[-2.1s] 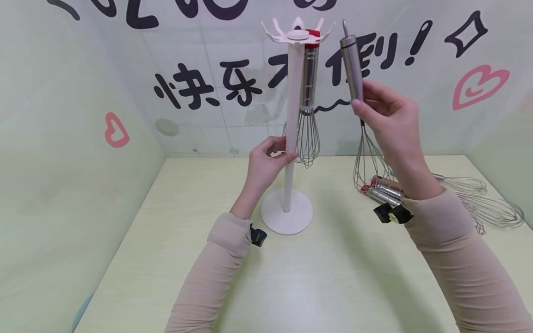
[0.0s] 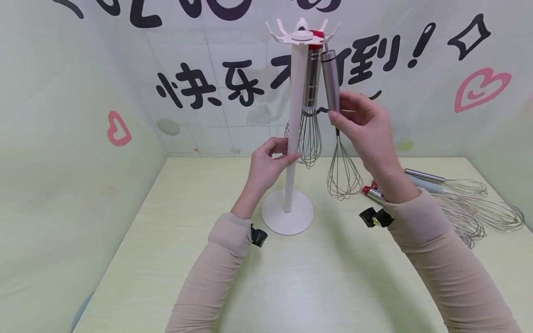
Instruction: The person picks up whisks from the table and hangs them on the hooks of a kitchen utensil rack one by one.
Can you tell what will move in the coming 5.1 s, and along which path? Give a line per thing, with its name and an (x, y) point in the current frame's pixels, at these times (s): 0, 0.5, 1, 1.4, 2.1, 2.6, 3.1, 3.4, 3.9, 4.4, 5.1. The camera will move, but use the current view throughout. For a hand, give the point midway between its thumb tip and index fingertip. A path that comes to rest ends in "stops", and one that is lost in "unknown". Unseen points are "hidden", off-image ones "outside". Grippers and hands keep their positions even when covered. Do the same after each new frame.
steel-handled whisk: (336, 118) (324, 120) (321, 120) stops
right hand: (323, 105) (314, 108) (310, 111) (310, 113) (320, 116) (343, 128) (355, 137) (361, 143) (369, 154) (375, 170) (383, 187)

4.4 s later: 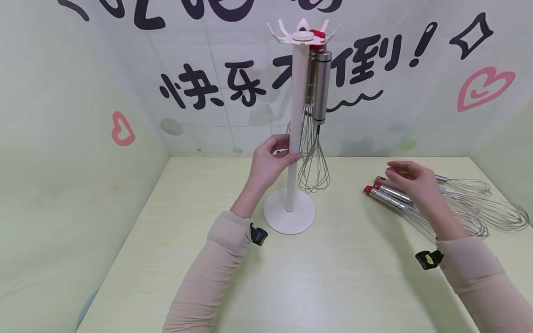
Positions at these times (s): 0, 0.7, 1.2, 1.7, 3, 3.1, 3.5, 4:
left hand: (288, 146) (288, 135) (284, 112) (270, 68) (272, 33) stops
right hand: (377, 169) (384, 187) (388, 197) (385, 198) (384, 204) stops

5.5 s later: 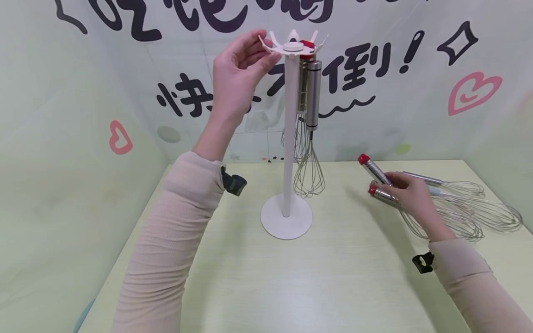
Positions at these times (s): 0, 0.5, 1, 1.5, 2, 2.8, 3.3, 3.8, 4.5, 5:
large red-capped whisk: (395, 192) (392, 185) (387, 177) (383, 168) (378, 157) (373, 134) (370, 118) (362, 108) (348, 103) (345, 101)
right hand: (372, 181) (374, 170) (372, 162) (369, 153) (364, 144) (362, 123) (359, 106) (350, 97) (334, 91) (331, 91)

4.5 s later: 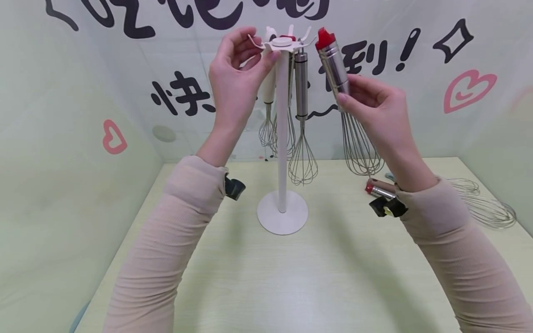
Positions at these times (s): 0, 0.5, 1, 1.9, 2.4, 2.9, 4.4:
large red-capped whisk: (345, 101) (341, 99) (335, 103) (319, 108) (311, 110) (306, 111) (306, 113)
right hand: (331, 89) (327, 89) (321, 93) (308, 100) (301, 102) (297, 103) (324, 110)

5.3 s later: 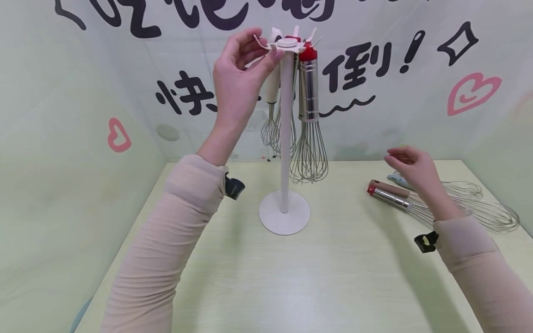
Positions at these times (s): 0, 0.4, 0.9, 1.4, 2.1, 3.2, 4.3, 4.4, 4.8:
left hand: (265, 44) (264, 44) (264, 43) (264, 43) (264, 44) (263, 44) (254, 43) (251, 42) (251, 40)
right hand: (378, 155) (387, 171) (390, 186) (389, 195) (386, 198) (386, 199) (387, 199) (387, 198) (383, 195)

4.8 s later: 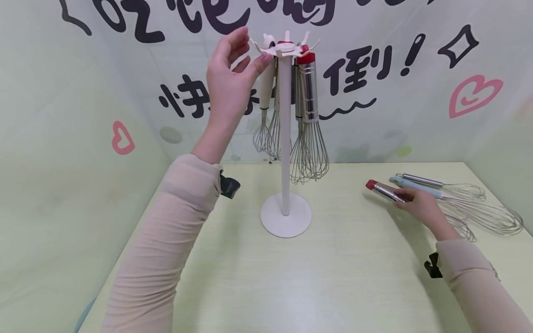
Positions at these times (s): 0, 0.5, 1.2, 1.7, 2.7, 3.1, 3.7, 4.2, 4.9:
smaller red-capped whisk: (408, 204) (399, 198) (386, 191) (381, 185) (374, 170) (369, 164) (367, 154) (368, 142) (367, 127)
left hand: (252, 44) (255, 45) (257, 45) (257, 46) (262, 49) (264, 48) (266, 50) stops
right hand: (385, 197) (378, 186) (367, 179) (363, 172) (359, 157) (357, 150) (357, 141) (356, 130) (355, 113)

